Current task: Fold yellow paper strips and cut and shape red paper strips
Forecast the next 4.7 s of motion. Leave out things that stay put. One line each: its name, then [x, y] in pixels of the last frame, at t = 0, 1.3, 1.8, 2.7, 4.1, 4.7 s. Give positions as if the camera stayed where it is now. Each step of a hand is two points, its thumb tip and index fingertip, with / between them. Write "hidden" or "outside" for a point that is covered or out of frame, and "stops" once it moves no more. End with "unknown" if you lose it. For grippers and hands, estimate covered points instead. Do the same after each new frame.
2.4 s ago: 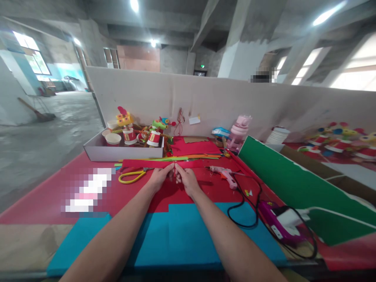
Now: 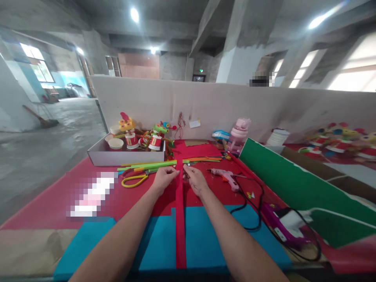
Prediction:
long red paper strip: [180, 202] [193, 209] [193, 212] [187, 202] [182, 193] [181, 194]
left hand: [181, 171]/[177, 176] [176, 168]/[172, 173] [177, 169]/[176, 172] [174, 165]/[171, 171] [172, 164]/[172, 170] [166, 162]/[164, 166]
right hand: [184, 165]/[182, 170] [176, 170]/[173, 177] [172, 173]/[172, 182] [176, 172]/[170, 179] [175, 172]/[171, 180] [169, 178]/[169, 187]

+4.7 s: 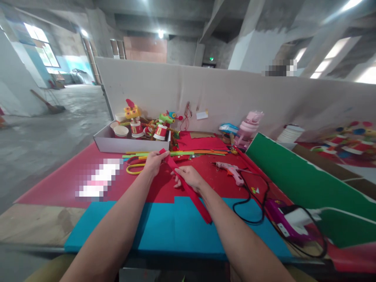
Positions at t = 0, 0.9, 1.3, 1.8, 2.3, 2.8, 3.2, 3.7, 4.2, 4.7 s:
left hand: [171, 152]/[169, 155] [182, 160]/[179, 164] [184, 161]/[179, 166] [181, 158]/[178, 161] [184, 161]/[181, 165] [183, 161]/[182, 165] [180, 157]/[176, 160] [172, 153]/[170, 156] [163, 144]/[166, 150] [176, 154]/[176, 157]
right hand: [174, 167]/[173, 176] [176, 163]/[175, 171] [177, 163]/[176, 172] [176, 163]/[175, 172] [178, 162]/[175, 169] [176, 164]/[174, 169] [174, 165]/[173, 170] [173, 168]/[168, 171] [176, 165]/[172, 168] [176, 165]/[171, 169]

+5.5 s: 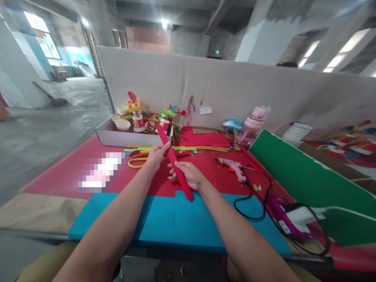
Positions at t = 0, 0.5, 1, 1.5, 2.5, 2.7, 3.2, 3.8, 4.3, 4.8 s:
long red paper strip: [175, 162] [166, 154] [160, 151] [164, 143] [210, 147] [214, 145] [208, 153] [204, 152] [199, 153] [205, 147]
left hand: [172, 142]/[173, 148] [159, 135]/[162, 142] [148, 133]/[151, 138] [153, 134]/[151, 138] [193, 157]/[189, 161] [191, 156]/[186, 164] [185, 162]/[180, 168] [179, 161]/[173, 168] [178, 159]/[174, 163] [189, 163]/[182, 169]
right hand: [174, 161]/[170, 166] [172, 164]/[169, 171] [174, 164]/[174, 171] [196, 149]/[195, 152] [194, 145]/[183, 148] [206, 142]/[195, 145] [227, 141]/[217, 142] [240, 139]/[229, 141] [248, 140]/[231, 134] [202, 143]/[192, 148]

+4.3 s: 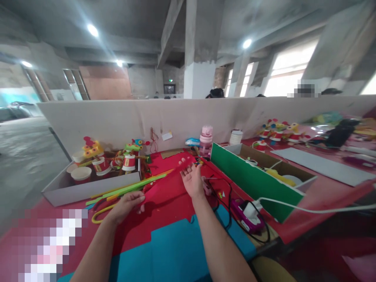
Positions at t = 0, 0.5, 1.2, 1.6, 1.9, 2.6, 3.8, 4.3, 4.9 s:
long red paper strip: [166, 183] [169, 178] [165, 192] [158, 174] [160, 179] [167, 186] [164, 185] [161, 198] [160, 200]
left hand: [147, 197]/[145, 203] [157, 198]/[153, 207] [150, 209]/[142, 217] [148, 195]/[146, 202] [154, 197]/[150, 204] [154, 209]/[144, 214] [152, 210]/[143, 215] [129, 190]/[131, 191] [132, 191]/[136, 190]
right hand: [199, 163]/[187, 160] [165, 175]/[159, 181] [185, 166]/[181, 169] [171, 173]/[164, 174] [150, 191]/[148, 193] [164, 180]/[169, 187] [177, 171]/[177, 173] [158, 188]/[161, 193] [158, 188]/[161, 193]

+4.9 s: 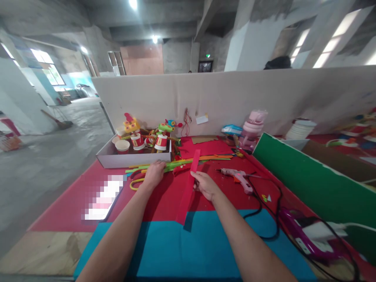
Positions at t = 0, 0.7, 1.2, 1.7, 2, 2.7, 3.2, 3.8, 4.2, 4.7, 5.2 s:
long red paper strip: [190, 184] [190, 185] [189, 186] [190, 184] [195, 187] [200, 186] stops
short lime-green paper strip: hidden hidden [168, 166] [175, 158] [177, 161] [196, 167] [193, 175] [192, 179] [190, 181] [192, 179] [162, 165]
left hand: [162, 169]/[166, 168] [161, 168]/[162, 168] [161, 167]/[162, 168] [166, 163]/[167, 164] [168, 163]/[169, 164] [186, 178]/[186, 182] [192, 180]/[189, 181] [188, 175]/[186, 180] [188, 175]/[186, 180] [192, 180]/[189, 181] [159, 163]/[159, 167]
right hand: [189, 172]/[191, 178] [188, 173]/[190, 178] [187, 173]/[189, 179] [189, 173]/[188, 174] [191, 172]/[191, 171] [194, 166]/[196, 167] [196, 166]/[196, 170] [193, 167]/[195, 172] [191, 169]/[192, 175] [192, 167]/[195, 173] [198, 165]/[194, 170]

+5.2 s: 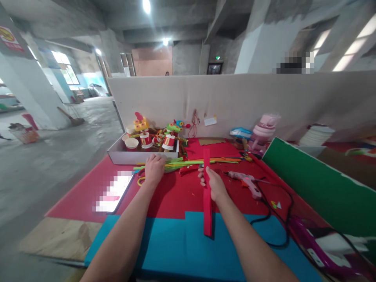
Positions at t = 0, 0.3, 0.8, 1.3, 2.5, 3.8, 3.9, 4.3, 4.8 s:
long red paper strip: [207, 189] [206, 191] [203, 201] [188, 177] [187, 198] [186, 197] [185, 196] [188, 180] [186, 164]
left hand: [166, 162]/[167, 165] [162, 158]/[164, 158] [186, 169]/[181, 174] [162, 154]/[159, 160] [182, 199]/[179, 201] [176, 196]/[177, 194] [175, 196]/[177, 195] [184, 177]/[185, 177] [172, 163]/[166, 144]
right hand: [206, 166]/[201, 171] [204, 166]/[201, 171] [188, 178]/[188, 186] [191, 182]/[192, 189] [193, 201]/[194, 200] [194, 196]/[194, 194] [192, 197]/[191, 194] [182, 185]/[183, 182] [199, 171]/[193, 170]

